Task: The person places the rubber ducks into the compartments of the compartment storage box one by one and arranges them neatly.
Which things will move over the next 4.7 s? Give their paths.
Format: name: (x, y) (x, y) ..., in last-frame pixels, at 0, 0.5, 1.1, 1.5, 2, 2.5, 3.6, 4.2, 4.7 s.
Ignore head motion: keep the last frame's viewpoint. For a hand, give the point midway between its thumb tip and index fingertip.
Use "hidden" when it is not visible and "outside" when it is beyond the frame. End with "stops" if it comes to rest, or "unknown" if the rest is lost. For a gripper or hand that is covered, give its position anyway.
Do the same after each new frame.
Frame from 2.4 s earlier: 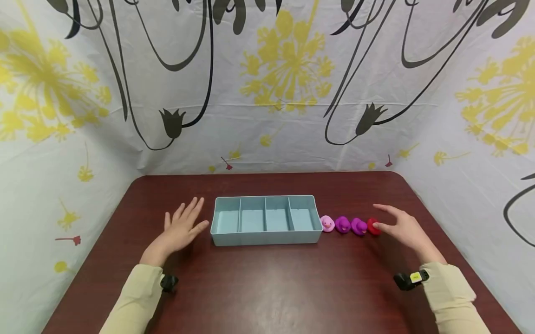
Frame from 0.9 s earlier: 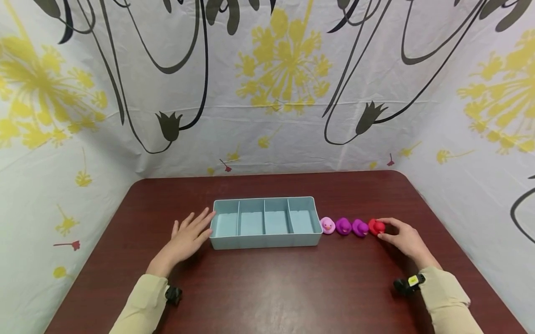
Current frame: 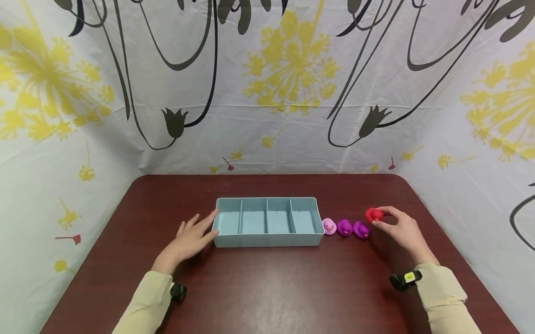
red rubber duck: (374, 215) (364, 211) (345, 205) (331, 203) (314, 200) (300, 199) (261, 197) (235, 207) (229, 217)
right hand: (380, 217) (370, 211) (352, 206) (338, 203) (321, 201) (306, 199) (267, 198) (240, 208) (232, 217)

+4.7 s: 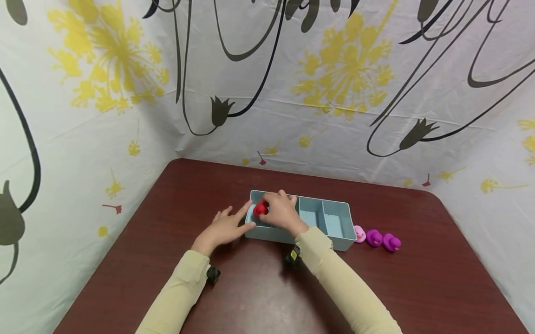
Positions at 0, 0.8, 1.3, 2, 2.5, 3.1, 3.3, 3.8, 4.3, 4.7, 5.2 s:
right hand: (264, 211) (263, 217) (265, 211) (282, 207) (296, 208) (321, 209) (328, 211) (350, 217) (379, 225) (400, 234) (400, 242)

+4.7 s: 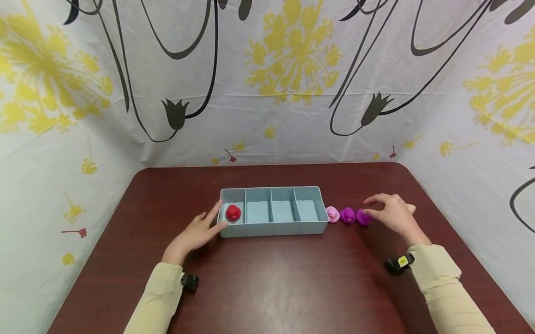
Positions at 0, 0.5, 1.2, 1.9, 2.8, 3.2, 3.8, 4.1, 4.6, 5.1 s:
purple rubber duck: (364, 217) (364, 217) (364, 216) (365, 212) (351, 200) (339, 195) (320, 193) (309, 193) (296, 193) (276, 195)
right hand: (369, 208) (371, 215) (369, 216) (370, 212) (356, 201) (345, 197) (325, 193) (314, 194) (300, 194) (281, 197)

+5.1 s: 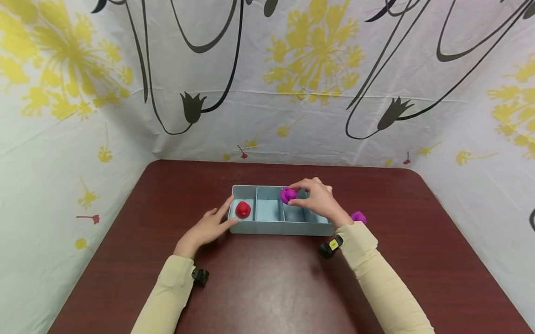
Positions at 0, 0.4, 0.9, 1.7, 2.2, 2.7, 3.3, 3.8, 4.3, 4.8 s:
purple rubber duck: (288, 195) (275, 199) (269, 206) (268, 210) stops
right hand: (292, 196) (279, 200) (272, 207) (271, 211) (270, 210) (274, 205) (287, 199) (306, 199) (322, 198) (334, 199)

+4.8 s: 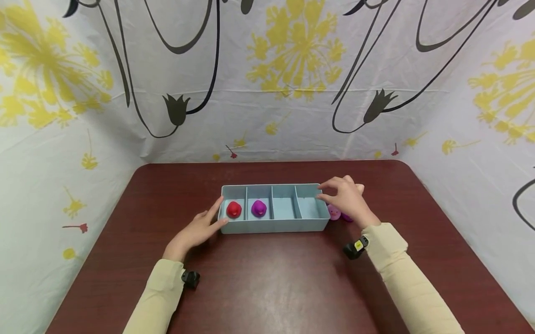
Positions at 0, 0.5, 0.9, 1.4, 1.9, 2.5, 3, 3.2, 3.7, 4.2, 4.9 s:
purple rubber duck: (347, 217) (347, 217) (347, 217) (347, 217) (349, 212) (349, 213) (351, 209) (350, 207) (347, 200) (337, 194) (319, 195)
right hand: (323, 194) (337, 197) (346, 199) (354, 207) (354, 212) (355, 213) (356, 210) (357, 207) (353, 202) (342, 196) (325, 196)

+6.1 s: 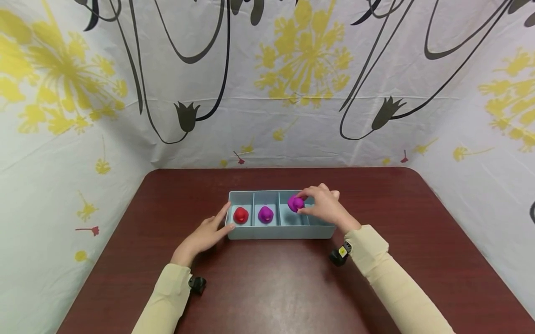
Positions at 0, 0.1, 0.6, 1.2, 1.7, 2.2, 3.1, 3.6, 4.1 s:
purple rubber duck: (296, 203) (294, 204) (289, 213) stops
right hand: (302, 206) (299, 207) (294, 215) (294, 215) (295, 216) (296, 208) (327, 198) (341, 201) (345, 210)

